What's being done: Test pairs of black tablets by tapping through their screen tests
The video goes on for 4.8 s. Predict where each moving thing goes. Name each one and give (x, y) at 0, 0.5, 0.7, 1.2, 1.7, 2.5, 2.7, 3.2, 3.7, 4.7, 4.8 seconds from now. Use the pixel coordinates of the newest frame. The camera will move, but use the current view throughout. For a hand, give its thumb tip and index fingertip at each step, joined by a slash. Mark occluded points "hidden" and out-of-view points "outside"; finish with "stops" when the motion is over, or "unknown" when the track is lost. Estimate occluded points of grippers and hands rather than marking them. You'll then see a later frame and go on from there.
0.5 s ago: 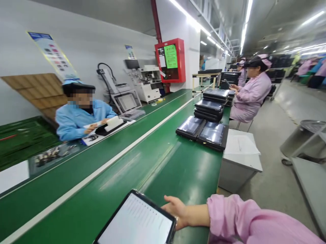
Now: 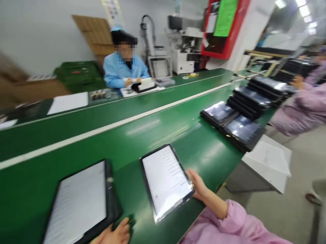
right hand: (186, 168)/(175, 175) (190, 173)/(186, 164) (183, 169)/(181, 163) (188, 168)/(185, 155) (181, 179)/(175, 167) (183, 185)/(178, 172) (179, 185)/(174, 175) (180, 178)/(178, 162) (177, 150)/(179, 137) (171, 152)/(166, 157) (173, 150)/(167, 157)

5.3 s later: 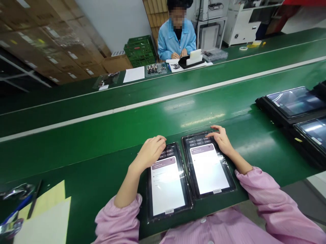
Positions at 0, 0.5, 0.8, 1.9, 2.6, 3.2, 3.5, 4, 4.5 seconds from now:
left hand: (166, 142)/(167, 150) (178, 135)/(177, 145) (177, 134)/(174, 144) (177, 140)/(178, 143) (166, 155)/(173, 138) (170, 152)/(175, 138) (169, 168)/(177, 141) (172, 169)/(179, 143) (168, 164)/(180, 157)
right hand: (214, 135)/(206, 137) (219, 132)/(209, 133) (218, 131)/(209, 132) (222, 126)/(211, 129) (209, 142)/(210, 127) (212, 141)/(214, 129) (211, 155)/(213, 133) (218, 148)/(216, 142) (218, 149)/(217, 144)

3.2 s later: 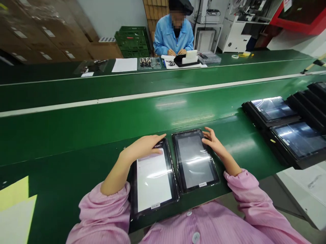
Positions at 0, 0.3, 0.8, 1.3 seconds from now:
left hand: (159, 148)/(165, 135) (157, 164)/(167, 137) (160, 164)/(169, 139) (156, 160)/(169, 153)
right hand: (201, 139)/(203, 128) (199, 152)/(202, 132) (206, 145)/(205, 140) (206, 146)/(206, 142)

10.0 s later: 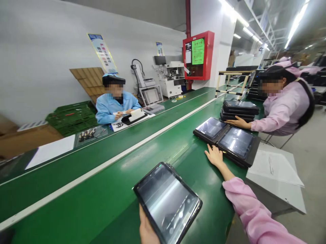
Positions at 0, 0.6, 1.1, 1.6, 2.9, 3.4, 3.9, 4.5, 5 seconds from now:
black tablet: (167, 201) (184, 173) (193, 156) (193, 158) (216, 140) (213, 142) (209, 145) stops
black tablet: outside outside outside outside outside outside outside (64, 218) (95, 218)
stack of black tablets: (210, 129) (210, 129) (226, 117) (232, 113) (229, 115) (229, 115) hidden hidden hidden
stack of black tablets: (237, 144) (237, 144) (250, 127) (253, 122) (230, 136) (230, 136) hidden hidden hidden
right hand: (206, 151)/(208, 144) (211, 144)/(213, 140) (223, 132)/(224, 128) (249, 133)/(251, 133) (238, 131)/(228, 133) unknown

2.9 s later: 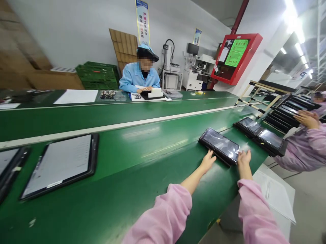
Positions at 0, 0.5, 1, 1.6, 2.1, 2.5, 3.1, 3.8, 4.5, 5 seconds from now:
black tablet: (8, 169) (8, 169) outside outside (19, 193) outside outside outside stops
black tablet: (61, 163) (61, 163) (61, 163) (88, 151) (111, 160) (137, 205) (153, 216) (150, 215) stops
left hand: (219, 157)/(214, 146) (179, 162)/(183, 153) unknown

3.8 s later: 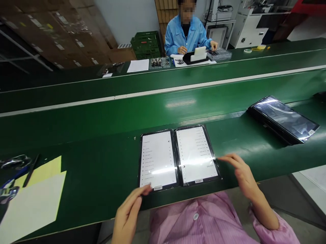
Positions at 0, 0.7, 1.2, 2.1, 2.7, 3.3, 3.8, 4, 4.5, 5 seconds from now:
left hand: (142, 196)/(149, 186) (151, 182)/(144, 169) (140, 163)/(134, 148) (158, 155)/(165, 128) (157, 151)/(164, 129) (167, 151)/(171, 130) (166, 155)/(173, 142) (168, 149)/(172, 132) (164, 134)/(164, 139) (164, 132)/(163, 140)
right hand: (235, 169)/(218, 161) (214, 150)/(205, 142) (205, 155)/(194, 158) (192, 148)/(190, 153) (206, 128)/(199, 131) (202, 131)/(198, 134) (202, 131)/(197, 127) (201, 132)/(196, 127) (204, 131)/(197, 130) (206, 128)/(200, 122)

